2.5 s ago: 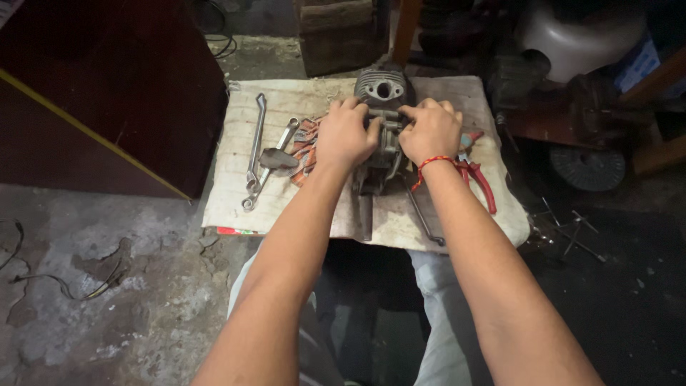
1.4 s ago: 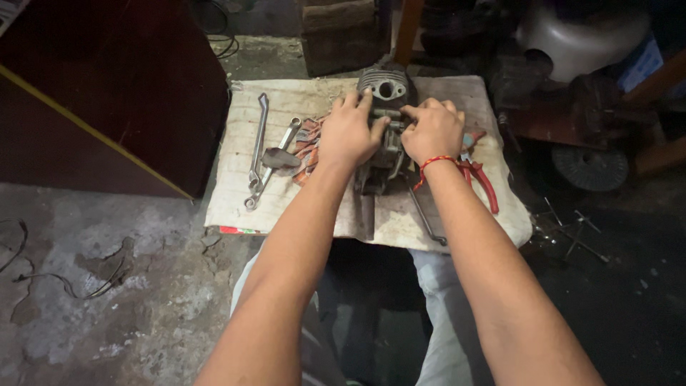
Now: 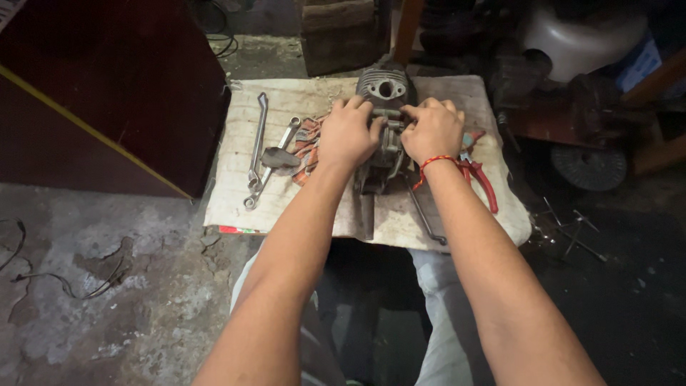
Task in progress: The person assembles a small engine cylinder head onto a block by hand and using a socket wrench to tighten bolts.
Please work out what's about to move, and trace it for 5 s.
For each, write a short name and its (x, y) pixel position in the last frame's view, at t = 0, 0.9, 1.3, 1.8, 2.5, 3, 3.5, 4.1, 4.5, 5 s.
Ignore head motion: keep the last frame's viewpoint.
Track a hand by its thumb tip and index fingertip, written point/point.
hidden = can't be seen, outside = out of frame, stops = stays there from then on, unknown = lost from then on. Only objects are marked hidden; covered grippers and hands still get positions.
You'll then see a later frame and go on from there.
right hand: (416, 126)/(403, 111) (415, 126)/(403, 111) (415, 126)/(403, 112) (416, 127)/(403, 112) (406, 119)/(406, 113) (409, 121)/(408, 111) (403, 117)/(404, 111) stops

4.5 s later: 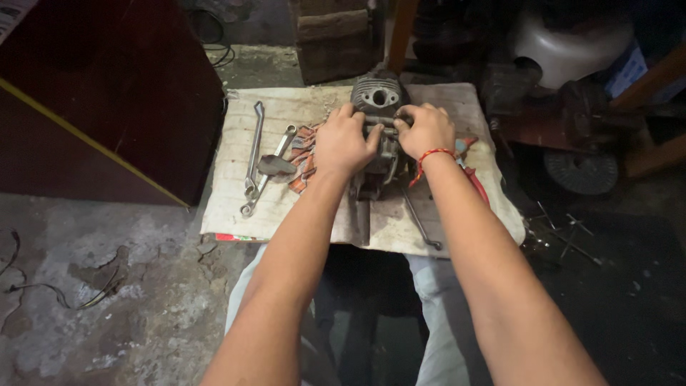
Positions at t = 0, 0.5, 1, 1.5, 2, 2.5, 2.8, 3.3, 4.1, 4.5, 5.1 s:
long offset ring wrench: (415, 217) (415, 217) (415, 217) (415, 217) (415, 217) (410, 218) (433, 204) (447, 127) (421, 156) (433, 144) (435, 92)
right hand: (397, 122)/(399, 117) (396, 123)/(401, 118) (397, 124)/(402, 116) (397, 122)/(400, 113) (411, 137)/(435, 104) (413, 233)/(419, 222) (437, 200)/(438, 187) (460, 122)/(462, 119) (432, 172)/(430, 165) (448, 147)/(444, 141) (455, 55)/(440, 67)

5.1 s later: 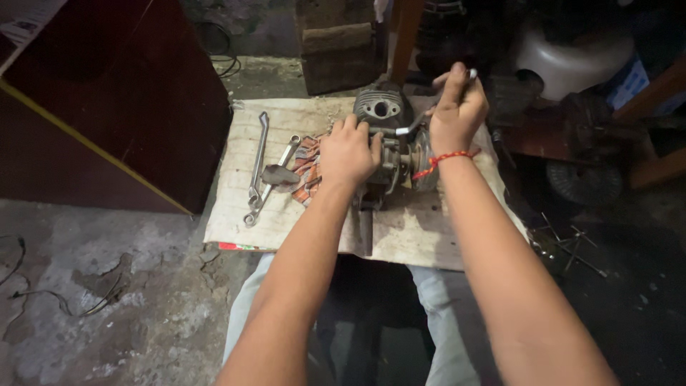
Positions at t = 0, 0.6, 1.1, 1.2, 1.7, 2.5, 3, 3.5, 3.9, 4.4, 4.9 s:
long offset ring wrench: (438, 105) (433, 87) (429, 81) (427, 78) (422, 73) (416, 78) (412, 81) (416, 84) (439, 71) (454, 102) (446, 113)
right hand: (458, 69)/(443, 80) (417, 93)/(417, 103) (414, 91)/(424, 100) (414, 89)/(424, 95) (411, 86)/(423, 90) (407, 93)/(422, 89) (405, 101)/(419, 91) (406, 94)/(414, 94) (421, 83)/(426, 82) (429, 105)/(431, 102) (422, 113)/(418, 110)

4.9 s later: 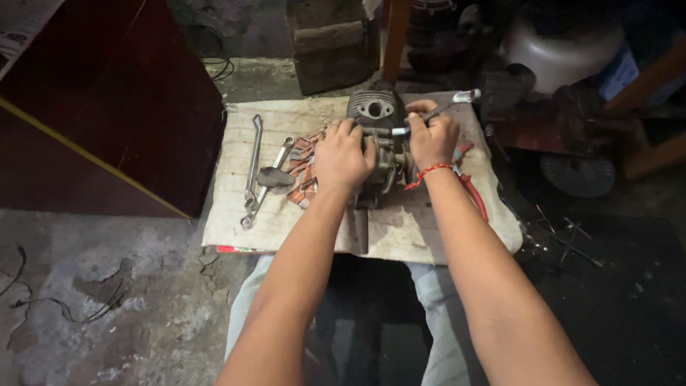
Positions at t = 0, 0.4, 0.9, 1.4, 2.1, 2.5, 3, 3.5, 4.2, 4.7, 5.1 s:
small engine block with finned cylinder: (376, 153) (377, 153) (390, 153) (377, 150) stops
long offset ring wrench: (437, 112) (433, 126) (460, 136) (430, 125) (433, 122) (433, 120) (428, 115) (429, 115) (428, 110) (428, 107) (426, 96)
left hand: (370, 139)/(358, 133) (373, 140)/(361, 133) (395, 143)/(383, 135) (362, 147)/(359, 124) (364, 148)/(359, 127) (365, 149)/(358, 127) (363, 148)/(357, 127) (384, 194)/(407, 161) (424, 187)/(405, 145) (393, 182)/(407, 150) (391, 183)/(405, 155)
right hand: (414, 112)/(411, 109) (410, 123)/(403, 120) (436, 135)/(426, 131) (408, 127)/(398, 128) (407, 131)/(397, 134) (410, 115)/(401, 114) (427, 70)/(419, 99) (426, 70)/(421, 101) (425, 69)/(422, 100) (424, 62)/(422, 93) (421, 50)/(421, 79)

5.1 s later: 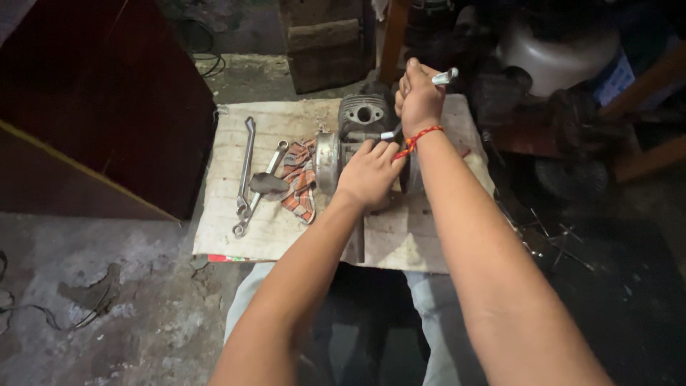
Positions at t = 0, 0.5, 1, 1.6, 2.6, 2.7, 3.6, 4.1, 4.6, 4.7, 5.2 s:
long offset ring wrench: (419, 104) (416, 88) (413, 82) (413, 85) (416, 92) (417, 94) (398, 130) (395, 129) (396, 129) (396, 128) (419, 131)
left hand: (383, 192)/(397, 164) (393, 190)/(398, 162) (387, 188)/(398, 161) (387, 181)/(401, 155) (392, 194)/(396, 167) (394, 192)/(398, 167) (398, 192)/(400, 168) (415, 288)/(420, 271) (418, 306)/(426, 292) (417, 304)/(425, 291) (402, 295)/(412, 285)
right hand: (414, 56)/(414, 86) (407, 45)/(414, 70) (404, 41)/(411, 61) (391, 86)/(392, 101) (399, 110)/(402, 106) (401, 109)/(402, 107) (405, 129)/(400, 120) (397, 136)/(386, 124) (397, 130)/(388, 121) (397, 134)/(388, 126) (402, 124)/(396, 114)

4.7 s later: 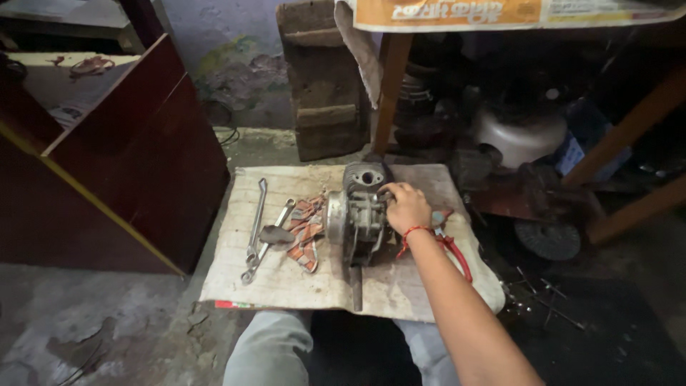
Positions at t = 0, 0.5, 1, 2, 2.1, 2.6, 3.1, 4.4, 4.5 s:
long offset ring wrench: (389, 196) (408, 199) (417, 198) (411, 205) (412, 208) (414, 205) (411, 204) (409, 193) (411, 190)
left hand: (414, 358)/(421, 344) (400, 347)/(408, 338) (359, 203)/(346, 200) (373, 216)/(373, 200) (384, 225)/(372, 200) (384, 222)/(373, 204) (381, 219)/(373, 207) (393, 229)/(386, 211) (394, 230)/(386, 213)
right hand: (390, 201)/(382, 194) (393, 193)/(388, 185) (399, 192)/(397, 187) (394, 196)/(392, 189) (394, 189)/(390, 189) (405, 181)/(405, 202) (400, 184)/(399, 206) (400, 165)/(400, 187) (399, 161)/(399, 183)

